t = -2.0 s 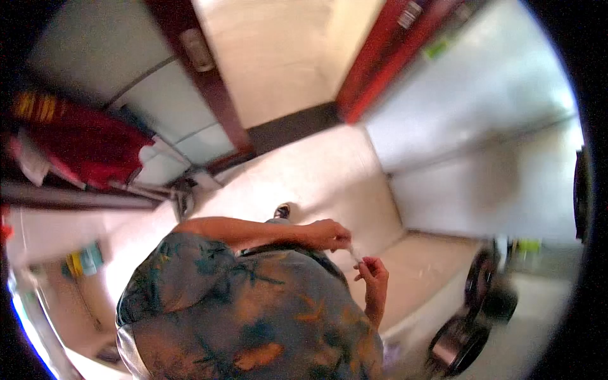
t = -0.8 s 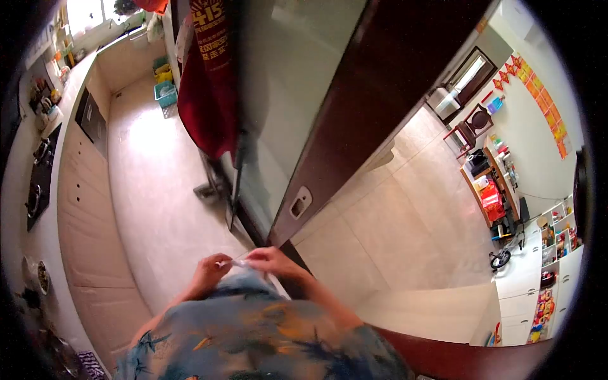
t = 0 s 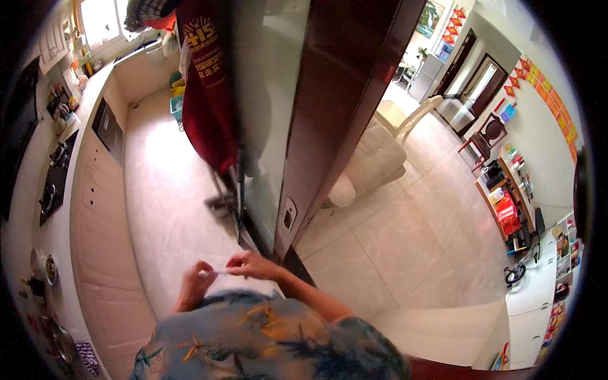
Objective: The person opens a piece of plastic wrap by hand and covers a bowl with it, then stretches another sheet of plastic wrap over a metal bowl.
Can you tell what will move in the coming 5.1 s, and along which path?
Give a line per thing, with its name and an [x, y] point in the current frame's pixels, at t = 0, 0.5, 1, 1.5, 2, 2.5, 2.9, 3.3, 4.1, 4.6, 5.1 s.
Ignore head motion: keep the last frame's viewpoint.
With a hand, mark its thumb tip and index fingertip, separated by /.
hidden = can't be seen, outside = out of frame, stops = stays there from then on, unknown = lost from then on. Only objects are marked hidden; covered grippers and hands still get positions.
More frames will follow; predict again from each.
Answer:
clear plastic wrap cover: [221, 273] [228, 269] [238, 265] [249, 277] [263, 300] [268, 316] [286, 292] [244, 344] [122, 352] [89, 337] [64, 326]
clear plastic wrap cover: hidden hidden hidden hidden hidden hidden hidden hidden hidden [107, 362] [73, 347]
left hand: [215, 274]/[210, 271] [222, 272]/[213, 271] [223, 267]/[227, 264] [242, 282]/[245, 275] [260, 309]/[253, 304] [269, 318]/[267, 319] [279, 291]/[280, 291] [243, 344]/[241, 341] [137, 377]/[129, 375] [95, 359]/[91, 353] [65, 343]/[62, 338]
right hand: [229, 271]/[229, 270] [235, 271]/[235, 269] [247, 268]/[248, 267] [297, 263]/[295, 260] [310, 266]/[309, 262] [325, 243]/[323, 237] [309, 264]/[298, 260] [251, 340]/[236, 338] [107, 318]/[110, 320] [85, 308]/[86, 307] [66, 309]/[66, 308]

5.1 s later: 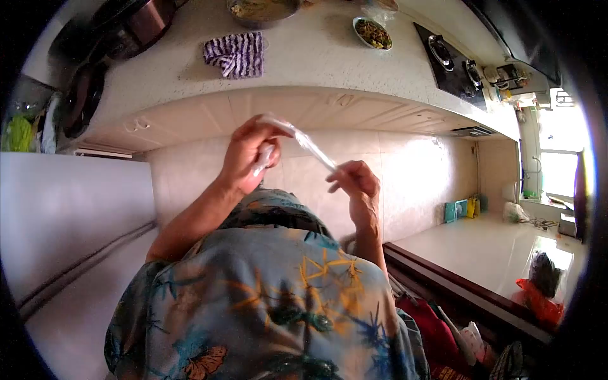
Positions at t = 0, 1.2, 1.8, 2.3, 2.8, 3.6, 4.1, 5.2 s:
clear plastic wrap cover: [309, 145] [384, 69] [373, 29] [383, 40] [385, 39] [386, 36] [384, 41] [376, 28]
clear plastic wrap cover: [262, 160] [364, 77] [333, 22] [341, 28] [357, 29] [361, 25] [359, 34] [356, 24]
left hand: [269, 123]/[283, 123] [373, 57]/[373, 70] [333, 6]/[337, 12] [352, 18]/[358, 28] [365, 25]/[361, 27] [366, 20]/[366, 24] [367, 31]/[359, 33] [362, 12]/[356, 16]
right hand: [340, 174]/[339, 170] [395, 64]/[393, 66] [410, 42]/[402, 36] [416, 49]/[411, 45] [411, 44]/[409, 46] [405, 38]/[405, 39] [403, 41]/[403, 43] [391, 25]/[387, 27]

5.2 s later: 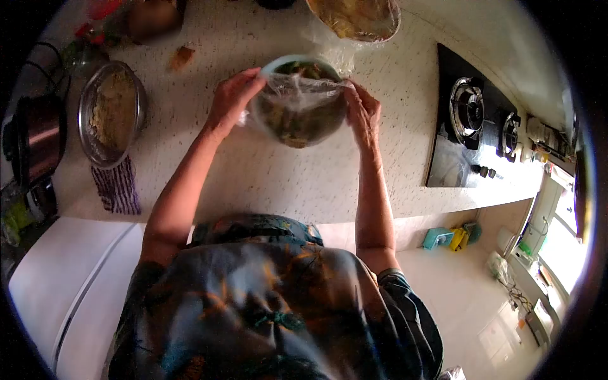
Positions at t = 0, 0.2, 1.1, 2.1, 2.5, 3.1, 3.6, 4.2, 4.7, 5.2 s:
clear plastic wrap cover: [300, 107] [297, 103] [297, 107] [298, 109] [296, 109] [280, 97] [247, 43] stops
clear plastic wrap cover: [242, 118] [241, 112] [241, 103] [242, 103] [233, 108] [218, 136] [182, 83] [234, 186] [141, 242] [103, 255]
pale green bowl of stir-fry: [299, 101] [297, 106] [297, 112] [297, 114] [296, 113] [281, 100] [246, 45] stops
left hand: [261, 79]/[261, 74] [260, 68]/[260, 69] [268, 68]/[258, 82] [268, 72]/[267, 88] [252, 74]/[245, 91] [232, 100]/[235, 101] [179, 52]/[185, 62] [226, 196]/[232, 180] [126, 249]/[129, 241] [86, 264]/[89, 263]
right hand: [348, 86]/[346, 82] [346, 86]/[339, 93] [348, 82]/[342, 100] [352, 86]/[346, 103] [356, 96]/[355, 93] [327, 102]/[320, 103] [302, 68]/[295, 62] [244, 186]/[243, 176] [158, 235]/[158, 228] [126, 242]/[125, 239]

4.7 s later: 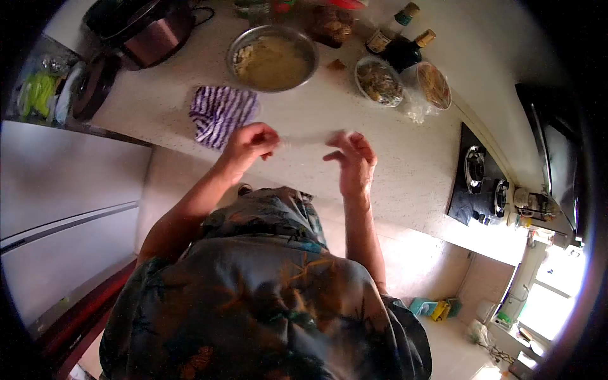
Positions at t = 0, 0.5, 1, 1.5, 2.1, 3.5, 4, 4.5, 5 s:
clear plastic wrap cover: [306, 142] [250, 127] [273, 100] [234, 81] [207, 120] [279, 149] [238, 148] [242, 154] [259, 168]
left hand: [276, 142]/[279, 139] [193, 129]/[194, 133] [214, 87]/[218, 88] [217, 59]/[220, 68] [207, 98]/[208, 102] [250, 134]/[253, 146] [233, 115]/[244, 123] [231, 125]/[241, 131] [246, 129]/[255, 136]
right hand: [346, 137]/[343, 135] [312, 125]/[309, 125] [324, 105]/[320, 105] [270, 125]/[262, 127] [230, 116]/[226, 121] [337, 138]/[314, 137] [263, 157]/[254, 172] [270, 162]/[259, 172] [295, 169]/[283, 184]

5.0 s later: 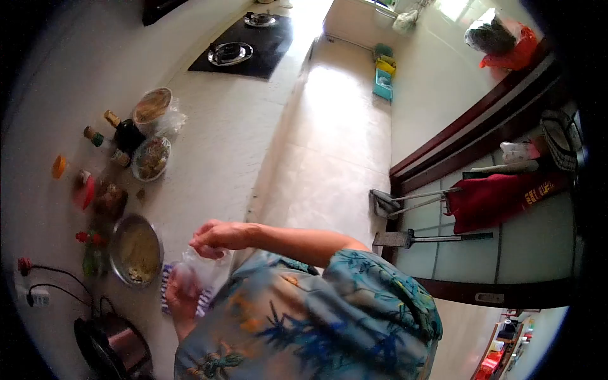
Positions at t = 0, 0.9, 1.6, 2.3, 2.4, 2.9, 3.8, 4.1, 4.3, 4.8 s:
clear plastic wrap cover: [198, 269] [195, 270] [165, 293] [153, 274] [154, 272] [143, 258] [136, 257] [135, 254] stops
left hand: [173, 277]/[180, 270] [172, 270]/[175, 269] [149, 308]/[158, 301] [138, 295]/[152, 295] [140, 294]/[154, 294] [131, 286]/[137, 283] [124, 287]/[124, 282] [125, 284]/[127, 280] [124, 280]/[128, 278] [121, 277]/[126, 277]
right hand: [192, 244]/[205, 252] [204, 253]/[217, 262] [171, 264]/[177, 266] [157, 248]/[163, 242] [155, 244]/[161, 239] [139, 222]/[145, 221] [136, 232]/[137, 226] [131, 228]/[128, 218] [133, 224]/[120, 206] [130, 219]/[122, 208]

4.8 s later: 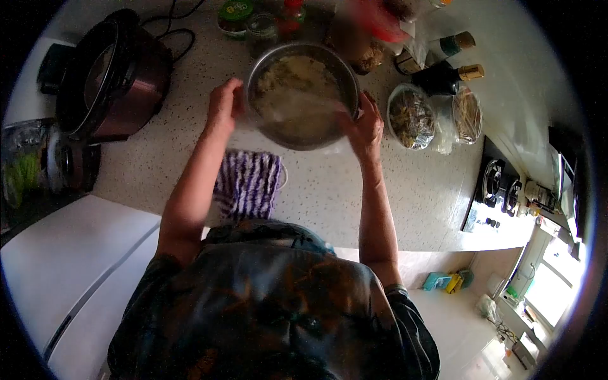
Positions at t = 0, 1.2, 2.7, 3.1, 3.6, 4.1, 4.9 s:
clear plastic wrap cover: [293, 116] [326, 131] [289, 145] [296, 125] [300, 118] [298, 105] [292, 102]
left hand: [239, 80]/[242, 90] [327, 162]/[322, 153] [231, 135]/[239, 127] [240, 108]/[242, 107] [243, 99]/[246, 100] [248, 77]/[247, 72] [241, 82]/[243, 77]
right hand: [344, 110]/[360, 91] [352, 129]/[363, 130] [349, 146]/[346, 160] [355, 129]/[358, 140] [353, 118]/[358, 125] [346, 101]/[361, 92] [337, 101]/[355, 91]

